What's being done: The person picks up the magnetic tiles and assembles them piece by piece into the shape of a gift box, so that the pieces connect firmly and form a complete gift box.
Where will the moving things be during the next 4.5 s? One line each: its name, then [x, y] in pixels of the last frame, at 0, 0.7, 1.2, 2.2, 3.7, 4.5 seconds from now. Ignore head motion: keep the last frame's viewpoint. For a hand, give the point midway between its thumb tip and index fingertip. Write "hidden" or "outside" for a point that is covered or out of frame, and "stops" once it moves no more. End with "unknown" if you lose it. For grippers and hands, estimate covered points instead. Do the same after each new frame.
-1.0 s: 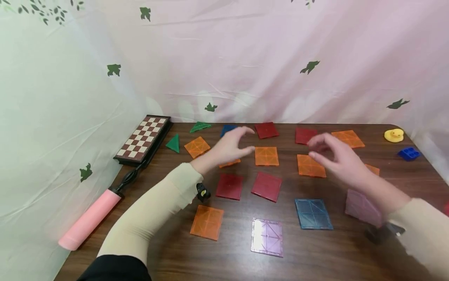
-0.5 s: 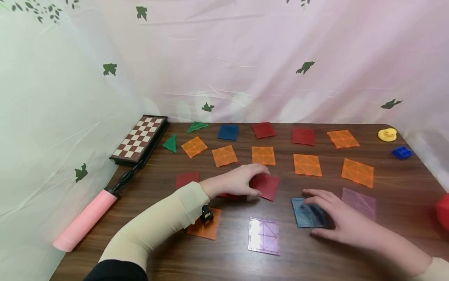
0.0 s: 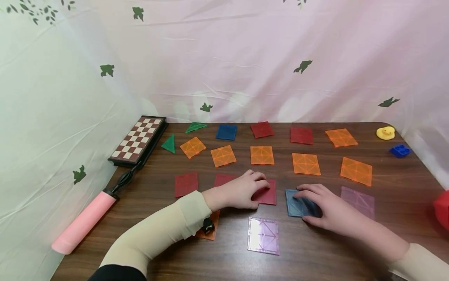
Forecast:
light blue square magnetic tile: [302, 203] [290, 194] [290, 194] [290, 194] [287, 191] [287, 190]
orange square magnetic tile: [306, 164] [306, 164] [305, 163] [287, 169] stops
orange square magnetic tile: [262, 155] [262, 155] [262, 155] [262, 155] [260, 163] [264, 167]
right hand: [303, 210] [293, 196] [306, 169] [290, 173] [283, 189] [292, 179]

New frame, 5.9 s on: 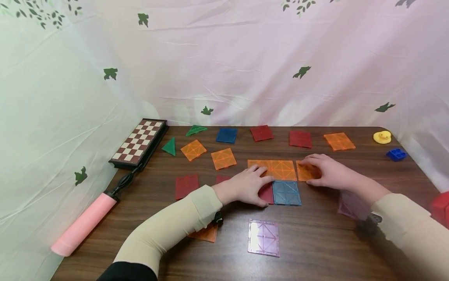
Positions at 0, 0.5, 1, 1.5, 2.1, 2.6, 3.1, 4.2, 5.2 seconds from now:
purple square magnetic tile: [354, 206] [354, 206] [355, 205] [331, 200] [313, 195] stops
red square magnetic tile: [222, 180] [222, 180] [222, 180] [222, 180] [222, 180] [222, 180] [228, 189] [235, 190] [235, 190]
orange square magnetic tile: [224, 158] [224, 158] [224, 158] [224, 158] [224, 158] [228, 159] [223, 161] [225, 161] [237, 167]
right hand: [309, 174] [317, 170] [352, 205] [328, 203] [310, 200] [301, 195] stops

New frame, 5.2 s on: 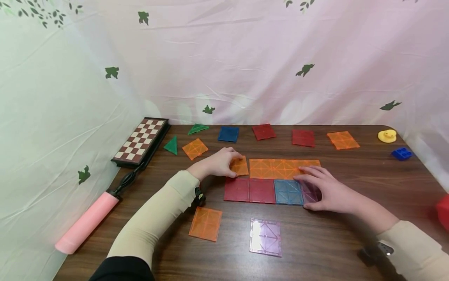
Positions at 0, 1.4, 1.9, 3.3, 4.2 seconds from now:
red square magnetic tile: [303, 138] [291, 143] [279, 150] stops
red square magnetic tile: [264, 132] [264, 132] [264, 132] [256, 138] [259, 151]
left hand: [244, 167] [254, 191] stops
right hand: [303, 194] [295, 146] [283, 153] [256, 141] [264, 152]

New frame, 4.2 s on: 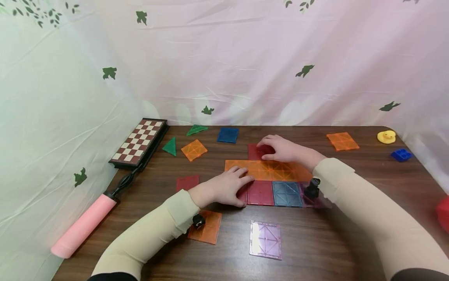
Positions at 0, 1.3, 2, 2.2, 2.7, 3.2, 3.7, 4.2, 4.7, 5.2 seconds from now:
purple square magnetic tile: [265, 240] [269, 241] [296, 227] [298, 224] [292, 222] stops
orange square magnetic tile: [206, 227] [206, 227] [206, 227] [206, 227] [206, 227] [207, 229] [243, 225] [265, 222] [271, 226] [275, 228]
left hand: [254, 193] [277, 248] [300, 234] [299, 232] [239, 230] [206, 235] [243, 231] [264, 226] [282, 223] [286, 222]
right hand: [264, 153] [307, 194] stops

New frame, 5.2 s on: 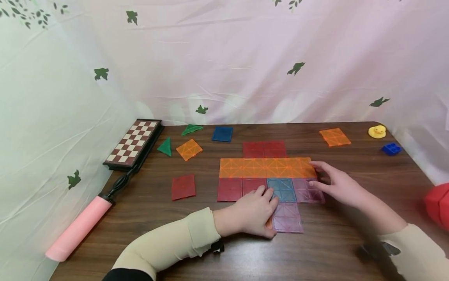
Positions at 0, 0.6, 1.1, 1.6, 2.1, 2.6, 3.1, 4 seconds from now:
orange square magnetic tile: [302, 168] [301, 164] [294, 160] [291, 160] stops
purple square magnetic tile: [308, 190] [309, 187] [303, 184] [298, 182] stops
red square magnetic tile: [230, 190] [230, 190] [230, 190] [230, 190] [230, 190] [228, 189] [231, 186] [241, 179]
orange square magnetic tile: [232, 168] [232, 168] [232, 168] [232, 168] [232, 168] [229, 168] [231, 163] [240, 160]
purple square magnetic tile: [287, 218] [289, 215] [290, 204] [290, 197] stops
orange square magnetic tile: [269, 224] [270, 221] [265, 212] [261, 204] [257, 197] stops
left hand: [281, 218] [281, 216] [288, 203] [287, 200] [251, 171] [221, 173] [226, 172] [243, 181]
right hand: [313, 175] [323, 163] [310, 161] [301, 162] [301, 163] [302, 165] [302, 165] [303, 156]

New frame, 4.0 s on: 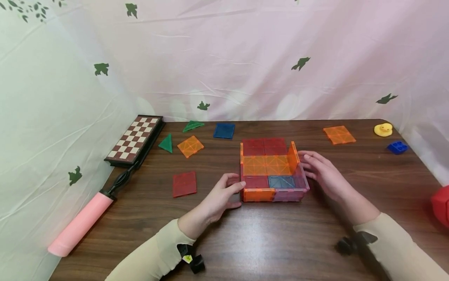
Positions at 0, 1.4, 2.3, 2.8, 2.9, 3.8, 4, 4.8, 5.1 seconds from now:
red square magnetic tile: [256, 182] [245, 166] stops
light blue square magnetic tile: [282, 183] [246, 184] stops
orange square magnetic tile: [278, 165] [271, 182] stops
orange square magnetic tile: [255, 165] [268, 165] stops
orange square magnetic tile: [294, 158] [276, 195] stops
purple square magnetic tile: [302, 180] [246, 197] stops
red square magnetic tile: [243, 178] [243, 150] stops
orange square magnetic tile: [242, 158] [268, 148] stops
red square magnetic tile: [276, 147] [295, 179] [300, 186] [293, 181] [289, 180] stops
red square magnetic tile: [254, 148] [292, 163] [292, 163] [285, 159] [283, 158] stops
purple square magnetic tile: [290, 195] [232, 182] stops
orange square magnetic tile: [259, 195] [231, 159] stops
orange square magnetic tile: [340, 135] [340, 135] [340, 135] [340, 135] [340, 135] [333, 131] [334, 131] [295, 119] [260, 134]
left hand: [245, 179] [232, 148] [235, 169] stops
right hand: [306, 154] [303, 185] [314, 168] [298, 161] [294, 160] [335, 129] [340, 130] [297, 120] [262, 138]

